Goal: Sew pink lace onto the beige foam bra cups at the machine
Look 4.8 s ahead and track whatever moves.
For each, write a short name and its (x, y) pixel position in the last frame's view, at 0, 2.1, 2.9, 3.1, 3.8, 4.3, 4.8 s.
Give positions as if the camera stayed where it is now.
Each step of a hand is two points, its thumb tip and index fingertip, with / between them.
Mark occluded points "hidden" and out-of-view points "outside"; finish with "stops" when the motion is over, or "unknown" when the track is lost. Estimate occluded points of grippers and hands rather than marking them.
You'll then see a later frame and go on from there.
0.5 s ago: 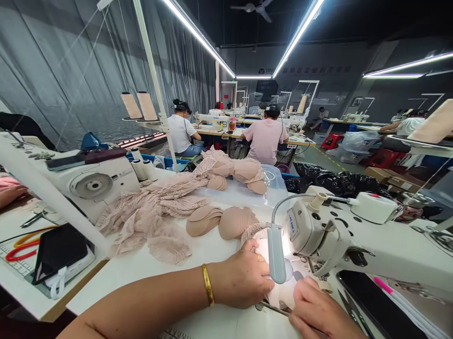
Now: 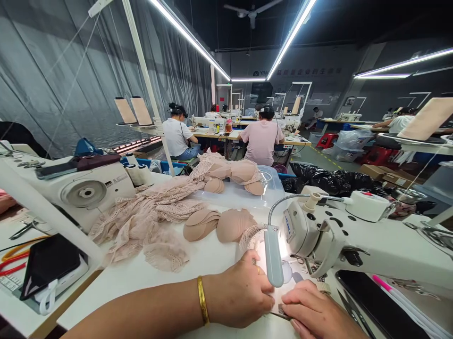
sheer pink lace piece: (166, 252) (159, 263) (185, 270) outside outside outside outside
beige foam bra cup with lace: (273, 278) (263, 235) stops
left hand: (262, 300)/(255, 306) (151, 267)/(154, 254) (181, 260)/(188, 261) outside (234, 330)/(221, 316) (225, 301)/(212, 302) (205, 218)/(203, 220)

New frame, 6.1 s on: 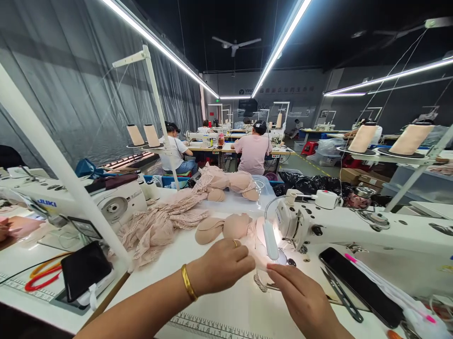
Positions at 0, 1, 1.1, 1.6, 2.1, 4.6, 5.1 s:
sheer pink lace piece: (256, 259) (251, 267) (250, 267) (250, 265) (256, 259) (261, 227) (261, 227)
beige foam bra cup with lace: (263, 231) (263, 231) (263, 231) (263, 231) (263, 231) (262, 308) (268, 308)
left hand: (245, 266)/(243, 270) (269, 274)/(265, 274) (269, 274)/(266, 274) (270, 275)/(267, 273) (273, 267)/(270, 268) (253, 294)/(261, 282) (263, 291)/(268, 283)
right hand: (279, 280)/(262, 272) (295, 278)/(278, 276) (295, 278)/(278, 275) (290, 275)/(279, 274) (289, 272)/(275, 262) unknown

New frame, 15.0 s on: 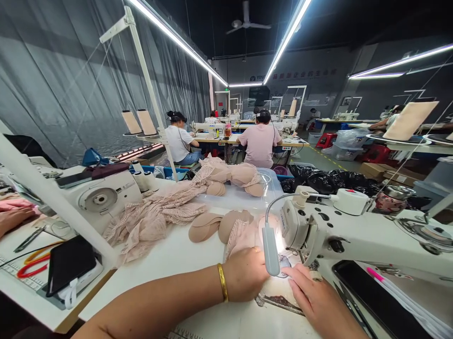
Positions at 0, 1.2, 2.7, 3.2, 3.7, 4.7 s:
sheer pink lace piece: (245, 243) (246, 282) (205, 332) (218, 327) (233, 278) (242, 323)
dark metal thread snips: (354, 309) hidden hidden (272, 316) (353, 330) (353, 330)
sheer pink mesh piece: hidden hidden outside outside (171, 269) (168, 259)
left hand: (261, 277)/(263, 278) outside (241, 326)/(248, 265) (228, 335)/(252, 274) (218, 283)/(224, 273) (253, 298)/(241, 294)

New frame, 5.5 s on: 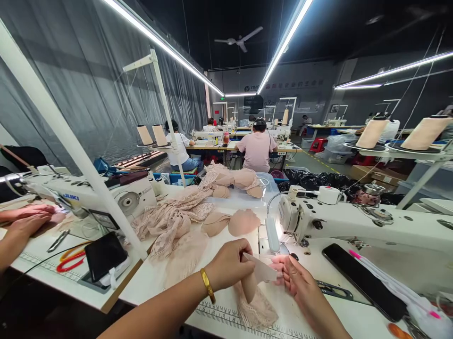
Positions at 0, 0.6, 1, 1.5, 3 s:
sheer pink lace piece: (256, 292) (257, 274) (248, 246) (249, 248) (267, 250)
left hand: (247, 264)/(248, 260) (251, 262)/(253, 256) (263, 274)/(261, 274) (266, 268)/(264, 269) unknown
right hand: (283, 256)/(270, 262) (280, 273)/(269, 265) (279, 264)/(267, 265) (290, 270)/(276, 267) (290, 265)/(281, 265)

